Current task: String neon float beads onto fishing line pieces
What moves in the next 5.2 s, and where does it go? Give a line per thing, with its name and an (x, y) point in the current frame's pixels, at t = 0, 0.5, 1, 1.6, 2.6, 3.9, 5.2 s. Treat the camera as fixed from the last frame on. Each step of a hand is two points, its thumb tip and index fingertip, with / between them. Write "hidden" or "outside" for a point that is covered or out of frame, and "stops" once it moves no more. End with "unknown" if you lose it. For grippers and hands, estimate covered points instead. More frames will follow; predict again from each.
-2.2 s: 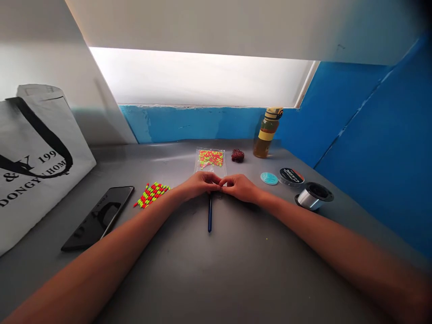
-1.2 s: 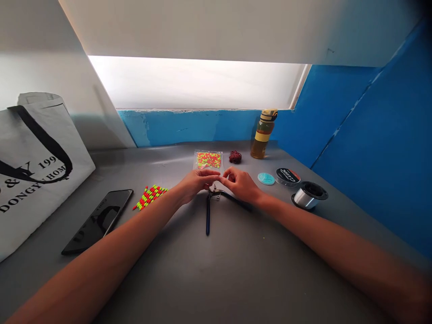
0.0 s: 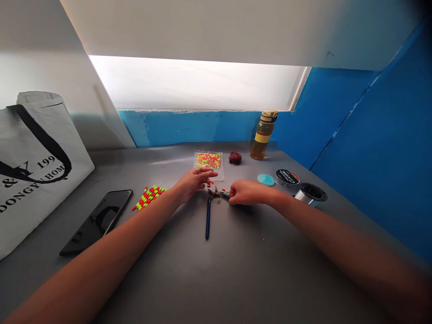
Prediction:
blue-handled pliers: (215, 196) (222, 165) (232, 163) (229, 174) (232, 181) (232, 177) (233, 175)
left hand: (215, 174)/(214, 172) (215, 175)/(214, 173) (216, 177)/(215, 176) (216, 178)/(216, 176) (217, 179)/(216, 175) (220, 182)/(217, 187) (222, 187)/(220, 186)
right hand: (232, 203)/(235, 202) (231, 166)/(243, 170) (232, 169)/(229, 162) (233, 185)/(222, 182) (226, 185)/(228, 184) (226, 181)/(230, 185) (228, 179)/(231, 183)

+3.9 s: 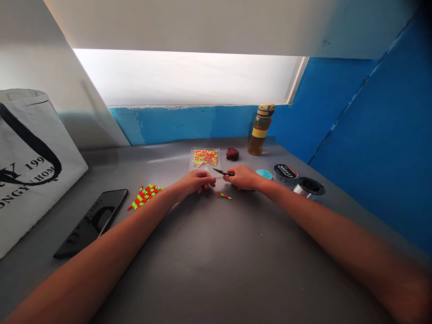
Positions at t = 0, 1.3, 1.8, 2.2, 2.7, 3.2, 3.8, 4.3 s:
fishing line strung with neon beads: (225, 195) (224, 194) (221, 194) (221, 195) (220, 194) (220, 196) (220, 196) (227, 204)
left hand: (217, 179)/(215, 184) (219, 184)/(218, 183) (219, 184)/(218, 184) (218, 183)/(219, 187) (214, 177)/(214, 178) (193, 179)/(202, 181) (213, 181)/(211, 182) (209, 173)/(209, 170)

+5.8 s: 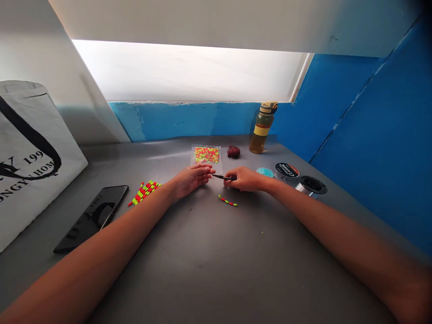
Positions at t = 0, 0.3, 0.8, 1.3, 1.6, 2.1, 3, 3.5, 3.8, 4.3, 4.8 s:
blue-handled pliers: (228, 178) (228, 178) (228, 178) (228, 179) (228, 179) (228, 179) (228, 179) (228, 178) (228, 177) (230, 174) (214, 200)
left hand: (211, 170)/(212, 166) (211, 169)/(211, 168) (212, 168)/(211, 169) (211, 168)/(210, 169) (211, 168)/(211, 168) (211, 169)/(213, 167) (213, 171)/(215, 174) (213, 171)/(216, 174) (213, 171)/(215, 173) (212, 167)/(212, 167) (210, 165)/(211, 165)
right hand: (225, 185)/(227, 187) (225, 184)/(227, 187) (225, 186)/(228, 189) (225, 186)/(229, 190) (225, 186)/(229, 189) (226, 185)/(229, 189) (226, 186)/(228, 189) (225, 185)/(230, 188) (225, 184)/(229, 188) (228, 187)/(225, 174) (227, 200)/(219, 194)

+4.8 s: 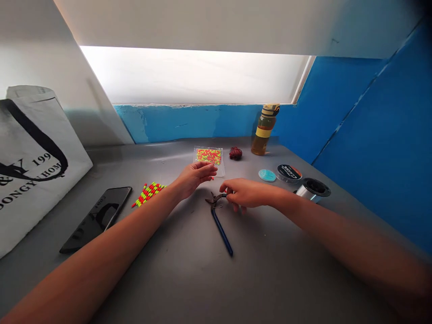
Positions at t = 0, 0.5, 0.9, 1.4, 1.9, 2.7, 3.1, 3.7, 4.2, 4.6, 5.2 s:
fishing line strung with neon beads: (231, 198) (229, 195) (233, 192) (219, 187) stops
left hand: (213, 166)/(213, 166) (214, 165)/(214, 165) (214, 166)/(215, 167) (221, 181)/(221, 181) (221, 185)/(221, 179) (219, 186)/(222, 182) (220, 186)/(222, 182) (220, 188)/(221, 184) stops
right hand: (229, 202)/(221, 196) (221, 178)/(228, 179) (220, 177)/(216, 173) (220, 180)/(221, 177) (219, 183)/(218, 184) (220, 185)/(218, 186) (218, 185)/(217, 187) (219, 187)/(217, 188) (219, 188)/(218, 190) stops

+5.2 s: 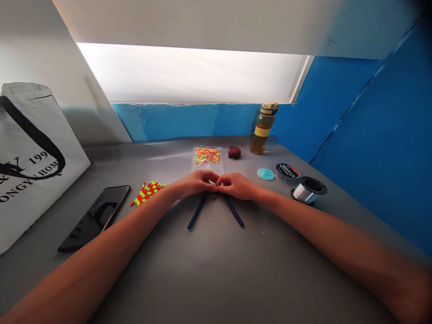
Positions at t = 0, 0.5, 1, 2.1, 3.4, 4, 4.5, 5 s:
blue-handled pliers: (215, 195) (215, 195) (215, 195) (215, 195) (225, 169) (227, 171) (226, 173) (226, 176)
fishing line strung with neon beads: (217, 185) (217, 185) (217, 184) (224, 191) (227, 196) stops
left hand: (218, 189)/(222, 184) (219, 183)/(221, 180) (219, 179)/(219, 176) (214, 174)/(211, 173) stops
right hand: (217, 188)/(216, 191) (218, 183)/(217, 185) (218, 180)/(221, 178) (227, 207)/(237, 205) (226, 172)/(238, 182) (223, 178)/(234, 182) (229, 181)/(236, 178) (221, 181)/(227, 175)

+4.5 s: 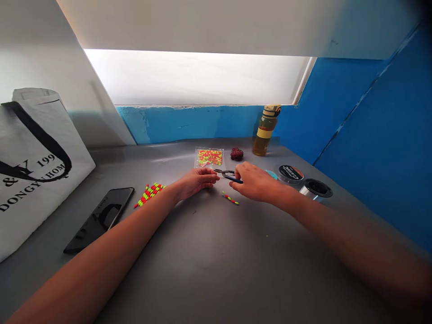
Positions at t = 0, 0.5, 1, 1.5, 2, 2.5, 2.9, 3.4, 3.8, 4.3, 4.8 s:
left hand: (217, 177)/(216, 176) (216, 176)/(217, 175) (216, 170)/(217, 174) (217, 172)/(217, 175) (220, 174)/(217, 178) (223, 180)/(223, 183) stops
right hand: (232, 183)/(239, 180) (224, 183)/(229, 177) (225, 177)/(231, 185) (224, 176)/(231, 184) stops

